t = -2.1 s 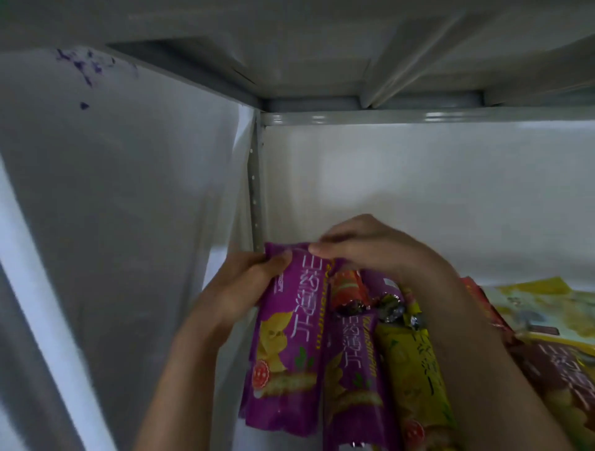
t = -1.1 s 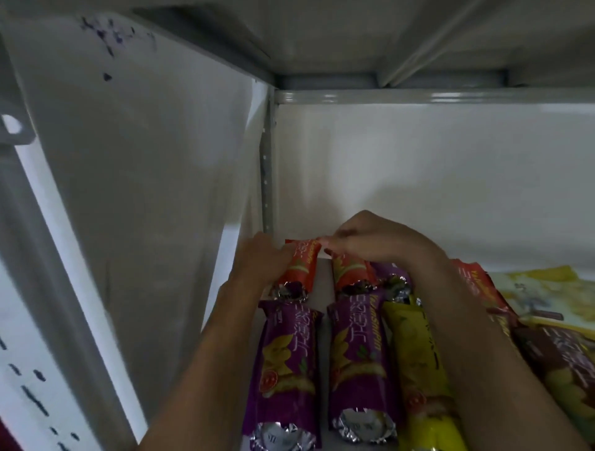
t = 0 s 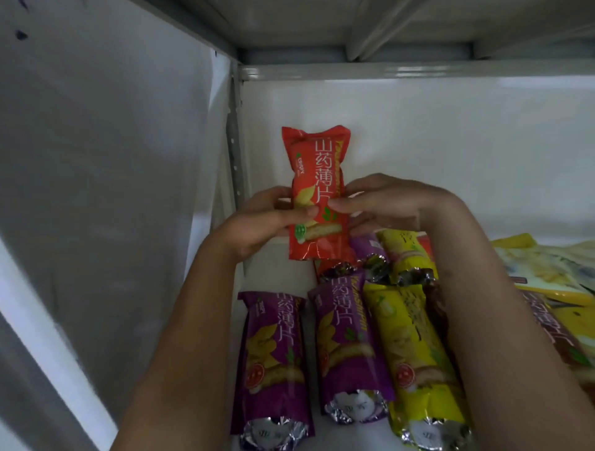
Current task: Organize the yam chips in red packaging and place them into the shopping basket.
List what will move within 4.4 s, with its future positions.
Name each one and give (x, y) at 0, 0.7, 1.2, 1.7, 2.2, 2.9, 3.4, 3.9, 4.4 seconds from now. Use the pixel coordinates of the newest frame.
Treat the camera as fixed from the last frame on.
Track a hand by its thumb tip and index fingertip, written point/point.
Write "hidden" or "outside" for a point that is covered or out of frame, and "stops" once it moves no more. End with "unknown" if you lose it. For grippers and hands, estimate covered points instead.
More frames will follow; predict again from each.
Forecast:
red yam chips pack: (317, 193) (324, 169) (320, 192) (329, 197) (331, 208) (331, 210) (333, 212) (326, 211) (332, 207)
left hand: (324, 213)/(308, 198) (308, 159)/(321, 166) (308, 169)/(319, 176) (320, 181)/(328, 179) (324, 190)/(329, 192) (320, 192)/(326, 194) (318, 165)/(327, 166) (315, 161)/(320, 158) (321, 158)/(323, 162)
right hand: (326, 205)/(326, 207) (345, 242)/(320, 202) (338, 242)/(322, 219) (350, 166)/(339, 168) (354, 177)/(344, 163) (352, 176)/(347, 165) (351, 165)/(344, 155) (351, 158)/(341, 153) (352, 159)/(345, 153)

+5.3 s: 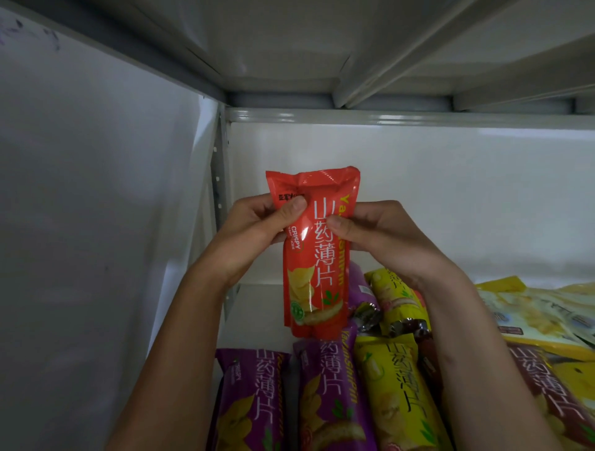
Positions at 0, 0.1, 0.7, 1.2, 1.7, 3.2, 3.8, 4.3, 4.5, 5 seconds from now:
red yam chips pack: (315, 253) (316, 252) (311, 241) (306, 226) (295, 211) (333, 229) (337, 239) (326, 249) (323, 258) (321, 269)
left hand: (300, 201)/(310, 206) (304, 204)/(316, 213) (298, 205)/(309, 213) (301, 204)/(308, 213) (300, 209)/(307, 211) (315, 277)/(320, 259) (314, 246)/(321, 248) (303, 216)/(312, 223) (297, 210)/(307, 212) (301, 205)/(305, 204)
right hand: (332, 220)/(321, 214) (333, 220)/(321, 215) (330, 230)/(317, 229) (328, 260)/(313, 246) (324, 270)/(307, 252) (349, 204)/(337, 223) (350, 201)/(340, 212) (339, 209)/(333, 203) (331, 211)/(323, 207) (334, 199)/(328, 198)

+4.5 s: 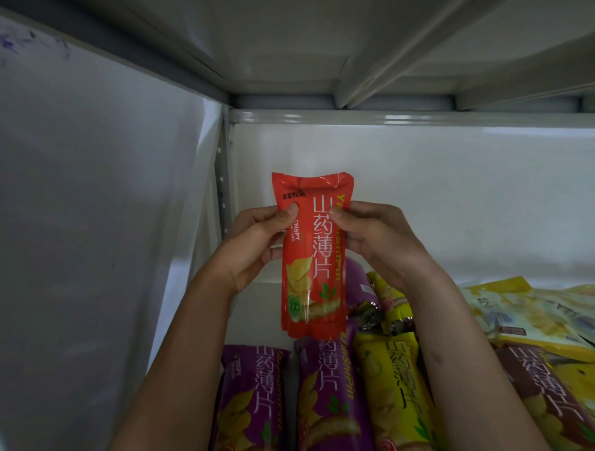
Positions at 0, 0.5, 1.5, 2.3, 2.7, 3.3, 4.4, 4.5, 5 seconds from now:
red yam chips pack: (314, 255) (312, 265) (281, 280) (275, 313) (268, 306) stops
red yam chips pack: (317, 311) (317, 311) (317, 311) (326, 295) (328, 300) (336, 251) (335, 239) (338, 236) (339, 235)
left hand: (297, 210)/(308, 212) (301, 205)/(306, 203) (297, 240)/(286, 249) (289, 261)/(273, 261) (306, 275)/(285, 285) (319, 244)/(305, 238) (308, 230)/(319, 216) (309, 226)/(321, 212) (302, 219)/(317, 206)
right hand: (331, 211)/(323, 207) (334, 199)/(328, 198) (334, 231)/(336, 228) (319, 283)/(331, 279) (304, 274)/(329, 263) (326, 249)/(344, 230) (340, 217)/(338, 219) (343, 214)/(343, 218) (344, 220)/(343, 212)

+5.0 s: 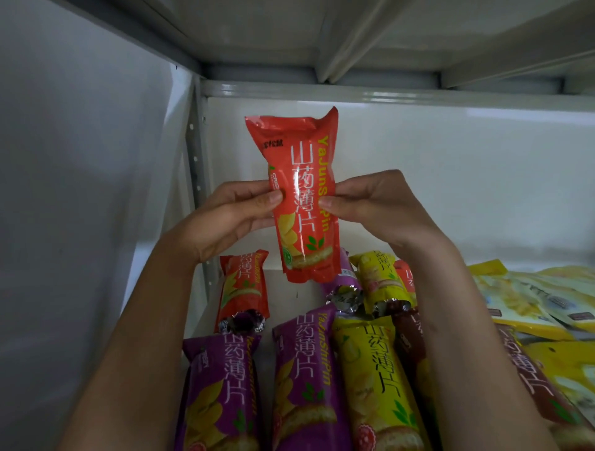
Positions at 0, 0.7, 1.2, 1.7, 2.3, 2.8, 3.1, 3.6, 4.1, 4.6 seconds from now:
red yam chips pack: (302, 197) (300, 219) (308, 232) (309, 228) (309, 233) (305, 234) (299, 226) (298, 227) (299, 220) (294, 210)
left hand: (278, 199)/(295, 186) (282, 187)/(293, 188) (288, 187)/(298, 184) (290, 186)/(300, 182) (293, 189)/(305, 183) (295, 190)/(300, 203) (290, 188)/(295, 199) (283, 184)/(295, 192) stops
right hand: (324, 200)/(323, 192) (327, 193)/(318, 184) (332, 183)/(324, 173) (333, 183)/(328, 166) (335, 172)/(334, 170) (341, 166)/(336, 167) (337, 166)/(323, 175) (324, 182)/(311, 181) (318, 193)/(309, 194) (313, 201)/(306, 200)

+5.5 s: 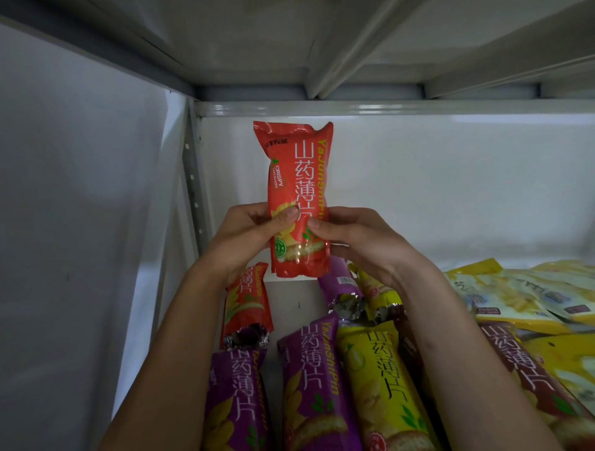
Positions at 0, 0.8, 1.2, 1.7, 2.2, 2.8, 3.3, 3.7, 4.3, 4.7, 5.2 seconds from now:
red yam chips pack: (297, 200) (303, 192) (306, 188) (300, 194) (296, 194) (302, 204) (309, 214) (308, 225) (310, 234) (299, 240) (295, 259)
left hand: (295, 211)/(297, 206) (298, 229)/(300, 220) (298, 217)/(296, 210) (302, 209)/(291, 205) (291, 213)/(296, 208) (298, 222)/(306, 211) (297, 209)/(307, 211) (292, 212)/(301, 215) (294, 203)/(304, 197) (286, 196)/(295, 193) (310, 254)/(289, 235)
right hand: (309, 226)/(303, 217) (310, 239)/(308, 227) (310, 230)/(313, 222) (312, 226)/(319, 221) (322, 222)/(317, 235) (323, 220)/(320, 229) (326, 207)/(323, 207) (328, 192)/(319, 195) (332, 196)/(326, 202) (309, 236)/(303, 221) (310, 247)/(317, 246)

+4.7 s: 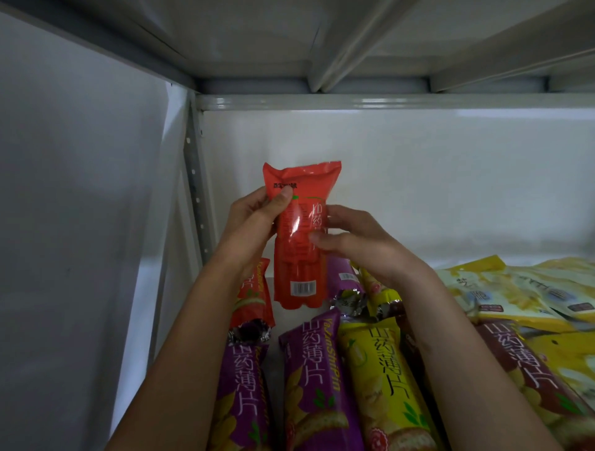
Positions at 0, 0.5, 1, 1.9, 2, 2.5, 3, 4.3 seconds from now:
red yam chips pack: (301, 235) (297, 254) (299, 275) (301, 293) (299, 294) (306, 296) stops
purple yam chips pack: (344, 285) (344, 285) (344, 285) (346, 279) (350, 275) (344, 243) (329, 218) (338, 245)
left hand: (288, 191)/(297, 188) (312, 250)/(291, 231) (312, 265)/(289, 266) (320, 262)/(309, 276) (322, 254)/(311, 270) (327, 223)/(324, 252) (312, 233)/(317, 222) (310, 216)/(317, 215)
right hand: (311, 232)/(305, 216) (312, 243)/(319, 242) (342, 254)/(361, 262) (330, 271)/(352, 264) (341, 264)/(357, 255) (336, 243)/(355, 233) (327, 253)/(329, 242) (346, 217)/(338, 215)

